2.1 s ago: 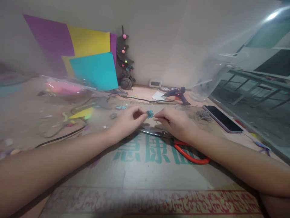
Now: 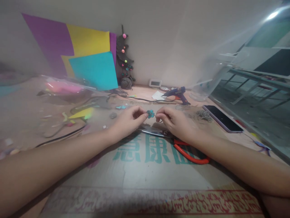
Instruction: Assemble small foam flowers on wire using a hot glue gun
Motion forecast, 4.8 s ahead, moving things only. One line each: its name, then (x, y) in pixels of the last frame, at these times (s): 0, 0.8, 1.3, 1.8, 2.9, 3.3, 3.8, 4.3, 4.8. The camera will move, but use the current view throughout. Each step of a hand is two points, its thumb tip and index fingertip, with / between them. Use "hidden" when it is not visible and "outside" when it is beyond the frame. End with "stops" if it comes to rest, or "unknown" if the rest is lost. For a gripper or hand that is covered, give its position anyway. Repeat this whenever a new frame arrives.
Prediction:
small teal foam flower on wire stem: (151, 114) (150, 113) (151, 115) (152, 115) (150, 115) (150, 115) (151, 118) (153, 120) (154, 121)
left hand: (149, 114)/(146, 118) (148, 113)/(145, 117) (149, 115)/(146, 119) (150, 116)/(147, 120) (150, 117)/(150, 119) (149, 117)/(149, 120) (151, 119)/(151, 122) (153, 120)/(154, 120) (152, 121)/(154, 121)
right hand: (157, 114)/(158, 120) (156, 117)/(154, 113) (157, 116)/(157, 119) (156, 114)/(155, 120) (157, 115)/(154, 118) (157, 115)/(155, 115) (155, 115)/(156, 117) stops

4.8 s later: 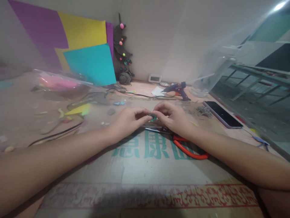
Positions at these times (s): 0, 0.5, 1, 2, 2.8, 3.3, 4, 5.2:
small teal foam flower on wire stem: (153, 117) (153, 117) (151, 115) (150, 111) (149, 111) (149, 111) (151, 114) (151, 115)
left hand: (152, 117)/(153, 117) (151, 116)/(152, 119) (150, 115)/(151, 118) (148, 112)/(148, 116) (148, 112)/(147, 115) (148, 112)/(147, 116) (151, 116)/(150, 117) (149, 113)/(150, 117)
right hand: (153, 112)/(154, 113) (154, 111)/(155, 114) (154, 115)/(150, 110) (150, 119)/(152, 101) (156, 111)/(154, 112) (155, 112)/(153, 111) (154, 112)/(154, 116) (154, 112)/(153, 115)

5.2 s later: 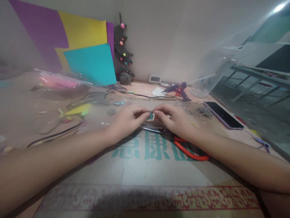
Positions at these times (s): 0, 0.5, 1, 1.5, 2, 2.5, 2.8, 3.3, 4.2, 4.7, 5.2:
right hand: (155, 112)/(153, 115) (153, 114)/(153, 115) (152, 115)/(153, 111) (151, 116)/(150, 110) (151, 113)/(153, 113) stops

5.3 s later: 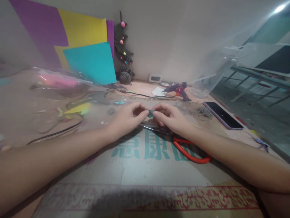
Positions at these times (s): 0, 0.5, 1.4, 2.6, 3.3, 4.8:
left hand: (149, 112)/(148, 115) (150, 113)/(149, 115) (147, 106)/(145, 110) (150, 109)/(147, 114) (145, 104)/(149, 110) (145, 109)/(146, 110)

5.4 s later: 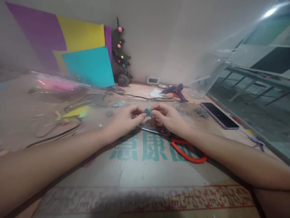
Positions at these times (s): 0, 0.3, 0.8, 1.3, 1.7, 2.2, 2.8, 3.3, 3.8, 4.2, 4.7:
right hand: (149, 111)/(151, 113) (156, 102)/(153, 109) (162, 100)/(161, 99) (151, 112)/(146, 106) (150, 112)/(149, 112) (149, 113)/(151, 113) (149, 117)/(150, 117) (148, 117)/(149, 118) (149, 111)/(151, 113) (148, 113)/(150, 113) (151, 110)/(149, 114)

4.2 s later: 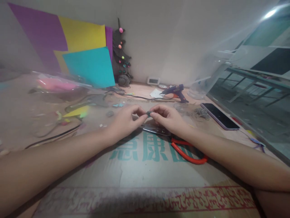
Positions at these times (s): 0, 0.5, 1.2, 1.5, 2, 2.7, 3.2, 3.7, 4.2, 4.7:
small teal foam flower on wire stem: (149, 113) (149, 113) (148, 112) (148, 112) (147, 112) (148, 112) (146, 110) (143, 108) stops
dark blue hot glue gun: (175, 90) (175, 90) (175, 90) (175, 90) (175, 90) (176, 90) (184, 81) (175, 100) (168, 106) (168, 105)
left hand: (147, 115)/(144, 118) (147, 115)/(144, 118) (146, 115)/(143, 117) (146, 114)/(143, 117) (145, 114)/(141, 117) (145, 114)/(141, 117) (144, 112)/(140, 116) stops
right hand: (149, 114)/(150, 114) (151, 110)/(150, 115) (149, 116)/(146, 111) (154, 107)/(150, 109) (182, 87)/(176, 88) (177, 98)/(176, 93) (175, 89)/(173, 91) (169, 110)/(173, 111) (162, 114)/(167, 113) (161, 113)/(166, 113)

